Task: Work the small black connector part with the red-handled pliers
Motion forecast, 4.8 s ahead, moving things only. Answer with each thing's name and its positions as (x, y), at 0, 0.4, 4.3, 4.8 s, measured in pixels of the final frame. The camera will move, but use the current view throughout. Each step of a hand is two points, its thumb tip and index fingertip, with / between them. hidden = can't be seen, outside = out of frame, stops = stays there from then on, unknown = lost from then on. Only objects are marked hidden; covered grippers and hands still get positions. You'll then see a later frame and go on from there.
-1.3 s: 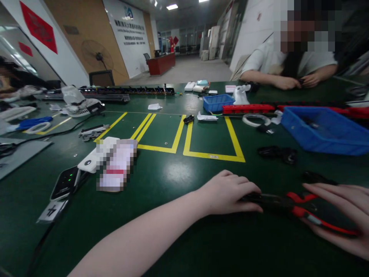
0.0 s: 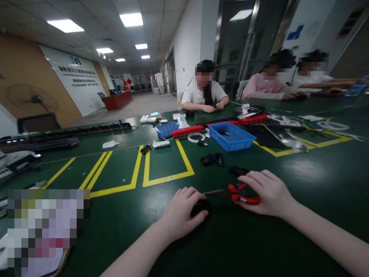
red-handled needle-nose pliers: (234, 193) (231, 185) hidden hidden
left hand: (205, 213)/(207, 202) (207, 218)/(207, 204) (209, 215)/(204, 222) (182, 207)/(195, 193)
right hand: (238, 196)/(237, 178) (237, 188)/(238, 175) unknown

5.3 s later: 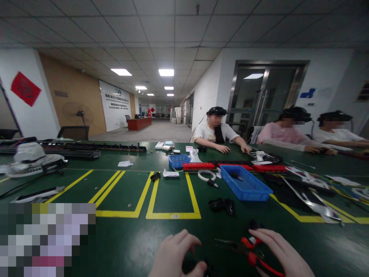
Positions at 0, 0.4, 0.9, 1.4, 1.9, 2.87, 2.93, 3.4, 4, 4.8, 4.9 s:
red-handled needle-nose pliers: (249, 249) (240, 251) (220, 238) (220, 241) (223, 248) (222, 256) (222, 257) (222, 258) (218, 251) (188, 214) (189, 216)
small black connector part: (193, 265) (201, 272) (188, 249) (190, 254) (189, 256) (188, 260) (187, 261) (186, 257) (186, 256) (173, 244) (174, 242)
left hand: (198, 268)/(200, 249) outside/(209, 258) (180, 258)/(190, 247) (187, 259)/(188, 254) (199, 264)/(186, 256) outside/(184, 261) outside/(184, 261) outside/(182, 258) outside/(182, 258) (183, 257)/(168, 247) (184, 254)/(170, 246)
right hand: (258, 255)/(251, 230) (242, 261)/(241, 236) (224, 244)/(218, 223) (224, 248)/(220, 227) (225, 255)/(222, 231) (225, 262)/(218, 238) (225, 263)/(218, 240) (224, 269)/(216, 242) (223, 256)/(213, 235) (186, 221)/(186, 211) (188, 222)/(187, 214)

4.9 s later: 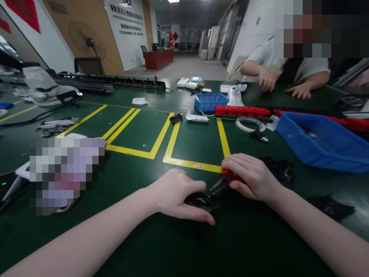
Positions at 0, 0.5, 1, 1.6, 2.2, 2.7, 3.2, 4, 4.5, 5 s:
red-handled needle-nose pliers: (228, 177) (226, 186) (224, 186) (223, 190) (227, 189) stops
small black connector part: (201, 202) (200, 206) (202, 209) (201, 215) (203, 216) (204, 213) (203, 212) (200, 207) stops
left hand: (217, 225)/(194, 201) (221, 227)/(190, 205) (221, 227)/(190, 209) (219, 237)/(188, 213) (219, 240)/(190, 213) (222, 236)/(193, 211) (222, 236)/(197, 209) (222, 228)/(194, 210) (222, 230)/(199, 208) (215, 232)/(203, 200)
right hand: (227, 186)/(222, 173) (229, 191)/(221, 178) (224, 186)/(222, 180) (223, 191)/(220, 183) (215, 184)/(219, 182) (215, 183)/(220, 183) (216, 185)/(222, 186) (217, 181)/(224, 183) (217, 183)/(219, 182) (218, 184)/(223, 185)

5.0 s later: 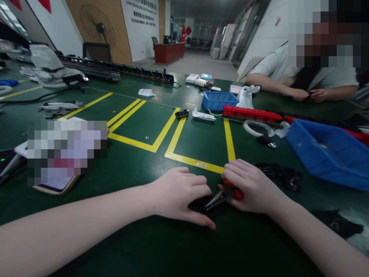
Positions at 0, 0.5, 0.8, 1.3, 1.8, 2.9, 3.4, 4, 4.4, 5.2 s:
red-handled needle-nose pliers: (229, 191) (232, 180) (232, 179) (233, 178) (226, 180) (228, 185) (225, 182) stops
small black connector part: (200, 205) (201, 185) (199, 184) (200, 185) (197, 192) hidden (201, 197) (201, 191) stops
left hand: (213, 233)/(204, 200) (213, 200)/(213, 176) (211, 196)/(213, 173) (208, 195)/(217, 167) (204, 202)/(216, 174) unknown
right hand: (221, 185)/(226, 186) (224, 176)/(229, 176) (224, 174)/(229, 174) (224, 175)/(229, 175) (222, 181)/(227, 177) (218, 187)/(227, 181) (219, 186)/(228, 179) (215, 179)/(223, 172) (217, 180)/(224, 171) (216, 180)/(220, 169)

